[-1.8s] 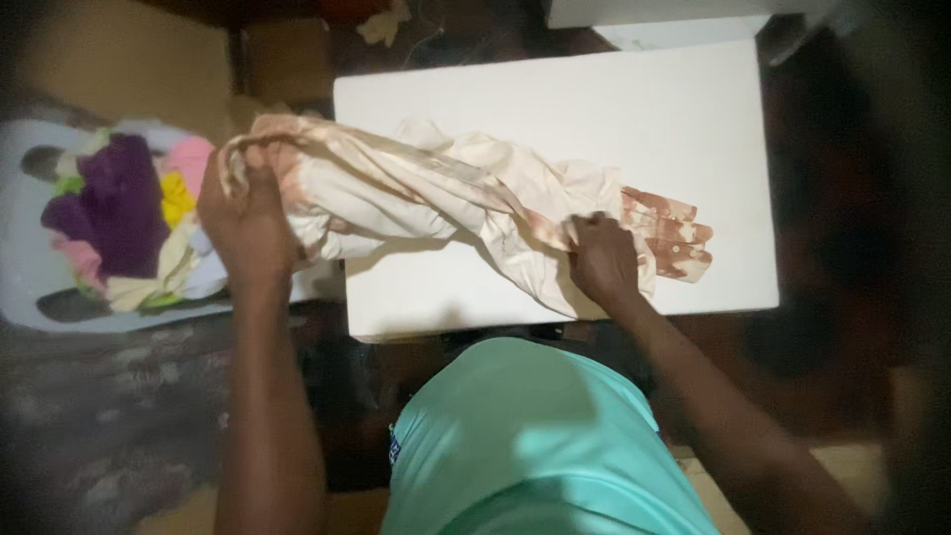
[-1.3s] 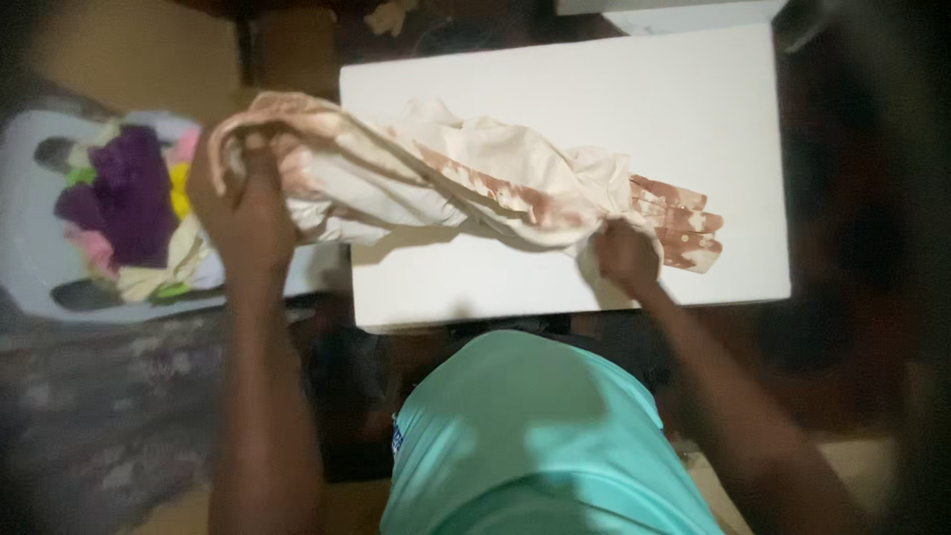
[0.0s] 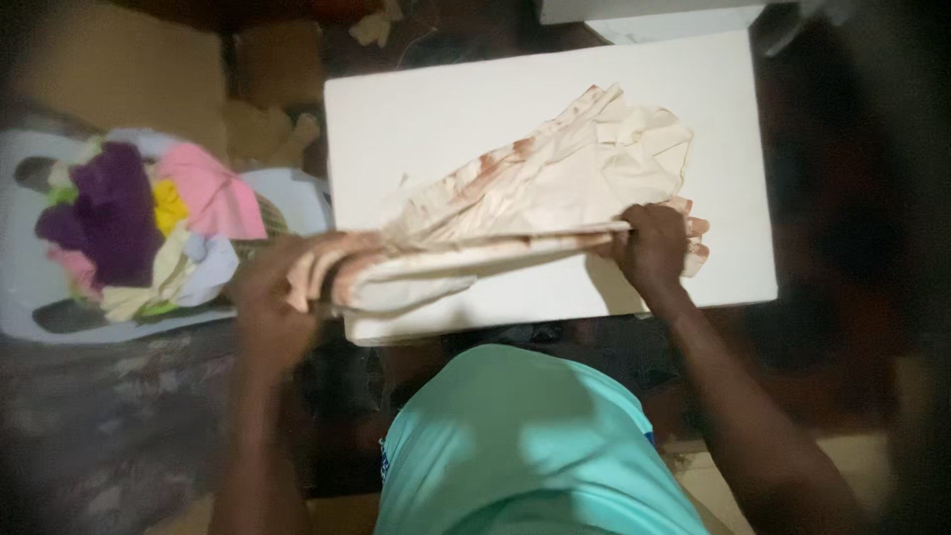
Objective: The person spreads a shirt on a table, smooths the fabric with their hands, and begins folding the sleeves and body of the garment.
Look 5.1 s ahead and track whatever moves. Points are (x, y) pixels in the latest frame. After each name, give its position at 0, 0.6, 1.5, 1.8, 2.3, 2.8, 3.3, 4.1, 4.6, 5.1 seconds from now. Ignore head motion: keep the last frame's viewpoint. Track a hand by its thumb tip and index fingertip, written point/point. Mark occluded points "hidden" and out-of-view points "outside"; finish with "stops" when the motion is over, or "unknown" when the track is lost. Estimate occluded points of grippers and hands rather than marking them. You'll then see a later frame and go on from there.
cream and brown patterned shirt: (513, 208) (422, 203) (473, 246) (459, 231) (444, 225) (453, 230) (458, 227) (603, 249) (510, 216) (508, 190)
left hand: (345, 264)/(351, 237) (155, 219)/(128, 218) (301, 318)/(309, 290) (231, 320)/(231, 301) (206, 264)/(208, 256) (209, 239)/(202, 236) (226, 231)/(218, 229) (534, 309)/(528, 224) (388, 127)/(398, 92) (474, 179)/(448, 176)
right hand: (619, 220)/(617, 222) (650, 245)/(651, 222) (434, 239)/(421, 218) (547, 161)/(553, 158) (660, 192)/(656, 187) (663, 249)/(659, 241) (645, 245)/(647, 233) (743, 304)/(765, 269) (770, 308)/(756, 305) (632, 315)/(634, 320)

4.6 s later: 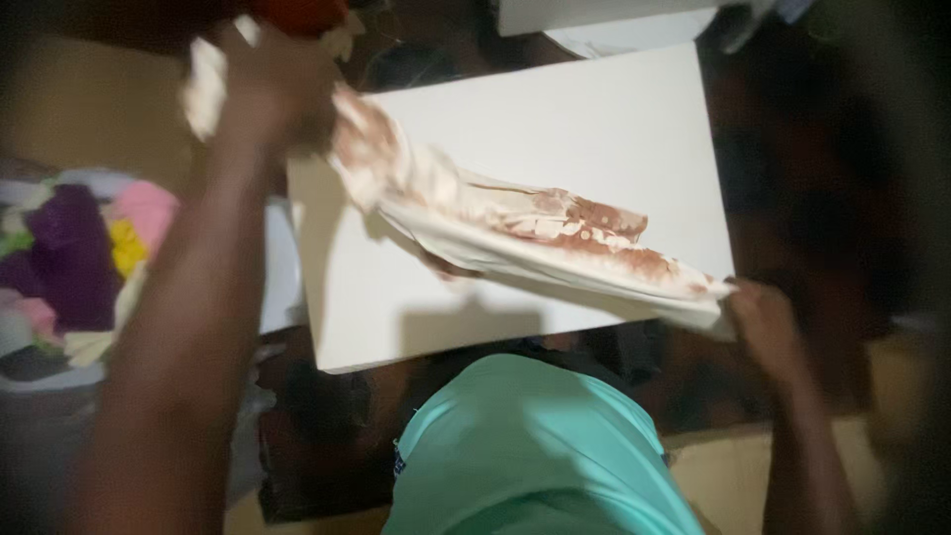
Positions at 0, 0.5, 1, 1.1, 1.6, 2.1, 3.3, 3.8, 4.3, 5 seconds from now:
cream and brown patterned shirt: (468, 220) (469, 193) (466, 184) (462, 177) (464, 209) (461, 183) (463, 190) (457, 182) (440, 174) (428, 169)
left hand: (338, 137)/(347, 101) (435, 183)/(409, 181) (523, 284)/(519, 281) (525, 286)/(523, 288) (458, 308)/(457, 291) (441, 297)/(438, 280) (471, 281)/(467, 279) (496, 266)/(496, 263) (471, 262)/(466, 254) (471, 254)/(471, 248)
right hand: (728, 296)/(717, 293) (598, 311)/(601, 315) (536, 329)/(555, 329) (529, 331)/(544, 324) (568, 305)/(565, 317) (584, 305)/(598, 324) (564, 266)/(573, 276) (509, 257)/(516, 260) (507, 259)/(511, 255) (478, 265)/(485, 255)

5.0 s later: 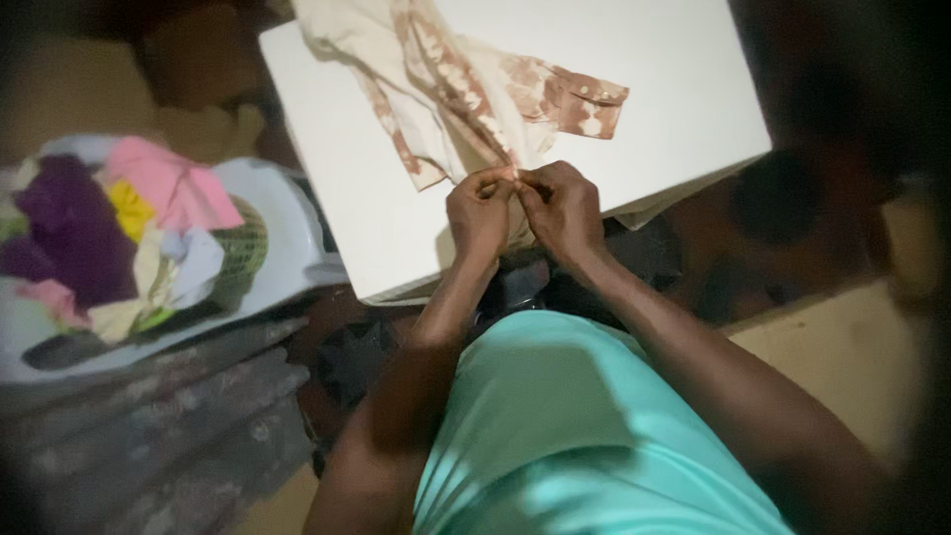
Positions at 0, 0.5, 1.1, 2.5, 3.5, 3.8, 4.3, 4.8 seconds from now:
cream and brown patterned shirt: (458, 92) (455, 98) (471, 97) (477, 101) (478, 94) (486, 111) stops
left hand: (508, 183)/(507, 178) (515, 177)/(526, 179) (526, 186)/(536, 180) (579, 254)/(561, 240) (498, 131)/(499, 128) (520, 163)/(514, 162) (523, 184)/(514, 160) (505, 177)/(489, 165)
right hand: (521, 192)/(526, 182) (526, 202)/(523, 185) (547, 185)/(551, 174) (573, 182)/(576, 160) (575, 260)/(559, 203) (557, 256)/(560, 213) (528, 192)/(549, 157) (530, 182)/(537, 165)

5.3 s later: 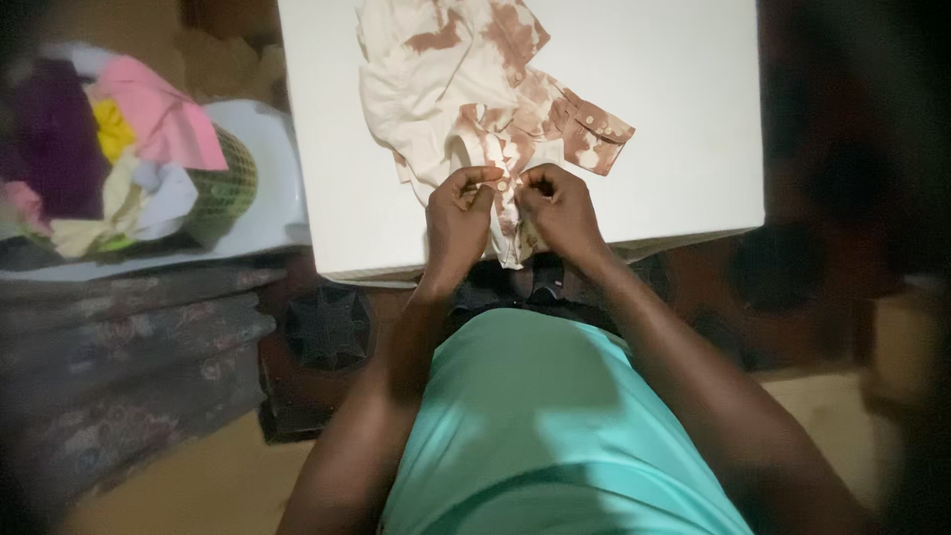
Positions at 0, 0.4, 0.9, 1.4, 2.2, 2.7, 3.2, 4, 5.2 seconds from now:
left hand: (492, 184)/(496, 171) (504, 189)/(504, 180) (511, 204)/(503, 192) (508, 203)/(499, 197) (504, 189)/(498, 182) (506, 195)/(501, 184) (491, 197)/(493, 182) (504, 202)/(496, 192) (506, 198)/(506, 195)

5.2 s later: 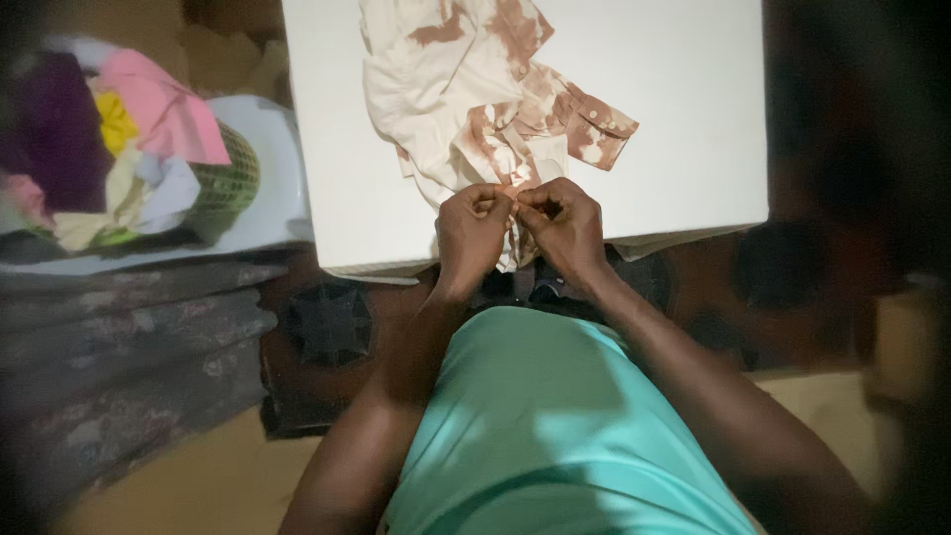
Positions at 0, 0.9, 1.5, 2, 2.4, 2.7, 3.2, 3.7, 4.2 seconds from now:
left hand: (508, 198)/(508, 195) (505, 194)/(489, 176) (503, 189)/(488, 178) (499, 191)/(488, 170) (490, 170)/(495, 165) (503, 178)/(517, 175) (505, 187)/(511, 165) (519, 188)/(518, 174) (513, 194)/(516, 180)
right hand: (520, 207)/(528, 199) (514, 208)/(524, 201) (521, 202)/(525, 194) (519, 194)/(523, 191) (517, 182)/(525, 173) (511, 196)/(527, 180) (540, 176)/(526, 176) (540, 171)/(522, 180) (539, 178)/(541, 178)

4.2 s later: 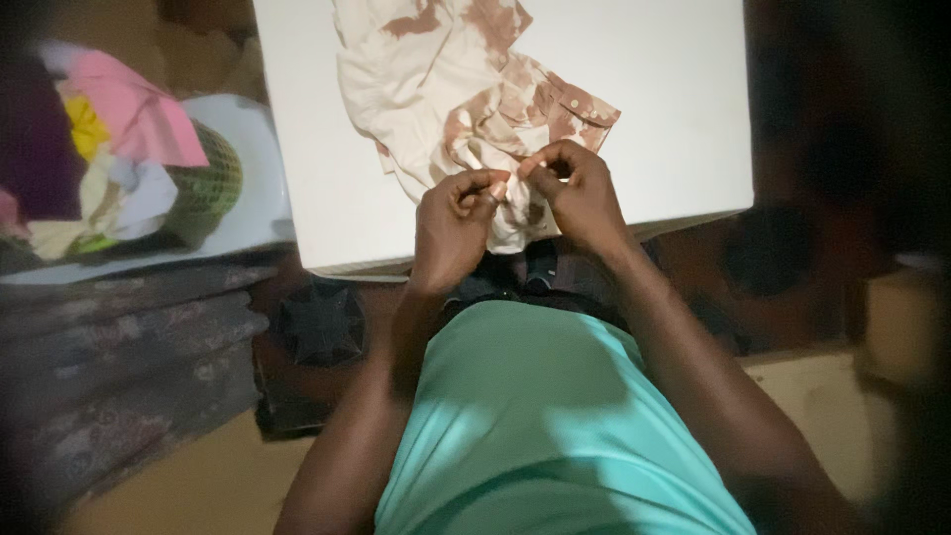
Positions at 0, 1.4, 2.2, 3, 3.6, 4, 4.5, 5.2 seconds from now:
left hand: (501, 191)/(504, 177) (493, 180)/(485, 168) (495, 188)/(495, 173) (499, 199)/(473, 175) (515, 240)/(490, 198) (483, 175)/(455, 171) (482, 189)/(485, 188) (478, 182)/(474, 174)
right hand: (527, 174)/(529, 174) (518, 193)/(514, 186) (506, 195)/(521, 188) (522, 209)/(517, 205) (517, 200)/(523, 186) (509, 202)/(517, 164) (516, 203)/(511, 184) (522, 196)/(531, 185)

